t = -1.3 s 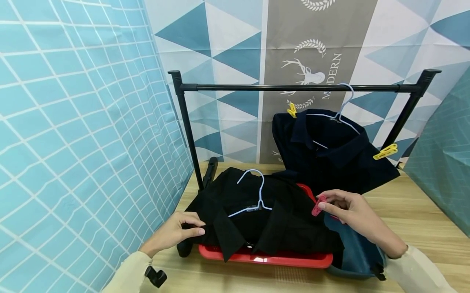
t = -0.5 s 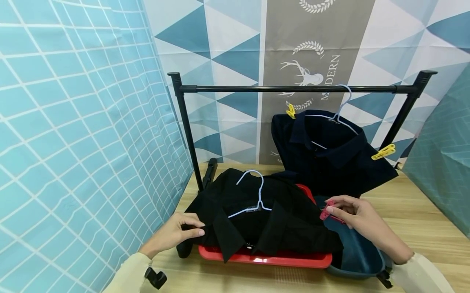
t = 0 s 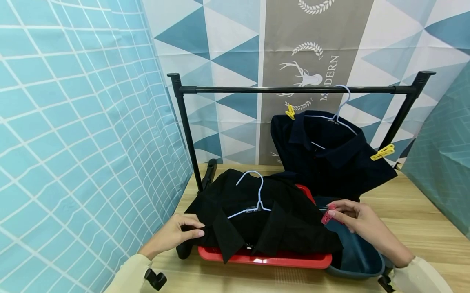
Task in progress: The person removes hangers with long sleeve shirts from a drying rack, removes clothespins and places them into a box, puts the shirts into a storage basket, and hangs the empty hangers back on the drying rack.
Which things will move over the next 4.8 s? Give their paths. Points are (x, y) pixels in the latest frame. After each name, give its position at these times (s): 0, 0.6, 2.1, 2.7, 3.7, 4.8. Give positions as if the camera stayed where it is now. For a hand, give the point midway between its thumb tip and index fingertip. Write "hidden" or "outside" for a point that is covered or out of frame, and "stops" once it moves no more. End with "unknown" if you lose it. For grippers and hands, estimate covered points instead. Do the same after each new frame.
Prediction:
red clothespin: (328, 216) (331, 219) (342, 227) (344, 231) stops
right hand: (329, 209) (331, 213) (340, 222) (341, 228) (341, 233) (340, 239)

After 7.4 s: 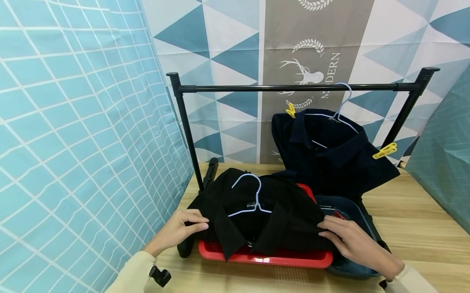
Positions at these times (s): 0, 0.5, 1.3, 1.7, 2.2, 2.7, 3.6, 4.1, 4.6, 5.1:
light blue wire hanger: (257, 208) (250, 206) (242, 206) (241, 207) (229, 202) (233, 202) (235, 204) (235, 201) (235, 203) (232, 200)
left hand: (204, 227) (216, 218) (227, 213) (224, 212) (210, 207) (214, 206) (217, 207) (217, 205) (216, 205) (214, 202)
right hand: (318, 236) (316, 230) (304, 228) (304, 230) (321, 224) (304, 226) (305, 219) (300, 221) (307, 223) (306, 214)

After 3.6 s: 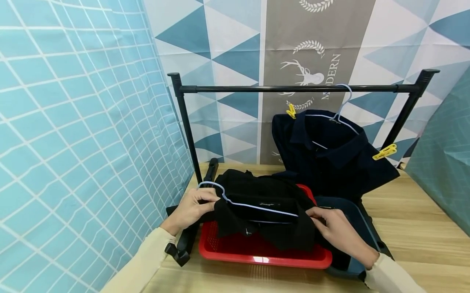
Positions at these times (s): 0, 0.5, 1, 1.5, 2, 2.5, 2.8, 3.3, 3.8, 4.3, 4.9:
light blue wire hanger: (235, 204) (235, 201) (235, 203) (232, 200) (233, 199) (235, 198) (236, 200) (237, 202) (238, 204) (241, 204) (251, 199)
right hand: (305, 220) (300, 221) (307, 223) (306, 214) (300, 214) (287, 227) (291, 223) (296, 207) (292, 213) (299, 212) (313, 211)

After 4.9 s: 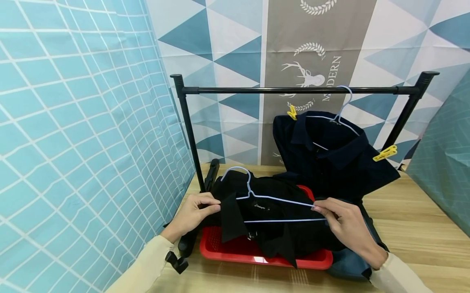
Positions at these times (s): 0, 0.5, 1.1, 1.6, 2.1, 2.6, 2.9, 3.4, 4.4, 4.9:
light blue wire hanger: (252, 199) (261, 196) (269, 193) (277, 191) (286, 191) (292, 188) (294, 185) (302, 175) (303, 175) (307, 173)
left hand: (217, 209) (215, 210) (213, 210) (211, 209) (209, 213) (209, 215) (208, 217) (207, 219) (195, 227) (198, 228)
right hand: (314, 211) (323, 210) (331, 208) (338, 208) (349, 206) (355, 206) (357, 206) (361, 202) (362, 202) (366, 203)

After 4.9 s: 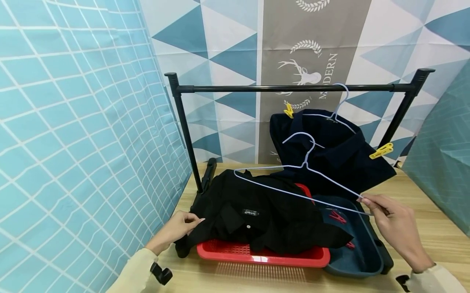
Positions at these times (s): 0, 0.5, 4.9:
light blue wire hanger: (304, 172) (314, 166) (390, 120)
right hand: (363, 201) (373, 198) (448, 159)

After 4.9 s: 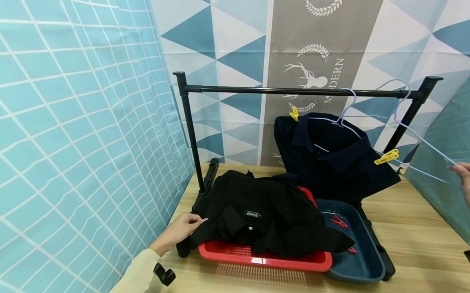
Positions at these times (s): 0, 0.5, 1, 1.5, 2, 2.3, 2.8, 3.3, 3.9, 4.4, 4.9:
black long sleeve shirt: (262, 216) (263, 217) (263, 216) (263, 214) (262, 213) (262, 212) (261, 211) (259, 214) (259, 214) (259, 213) (256, 206)
light blue wire hanger: (395, 126) (383, 131) stops
left hand: (196, 227) (197, 227) (198, 227) (197, 225) (197, 233) (195, 225) (238, 236) (218, 199) (215, 184) (215, 184) (216, 171)
right hand: (452, 166) (445, 169) (431, 175) (350, 222) (330, 243) (327, 229) (282, 243) (285, 213) (288, 187) (290, 187) (290, 178)

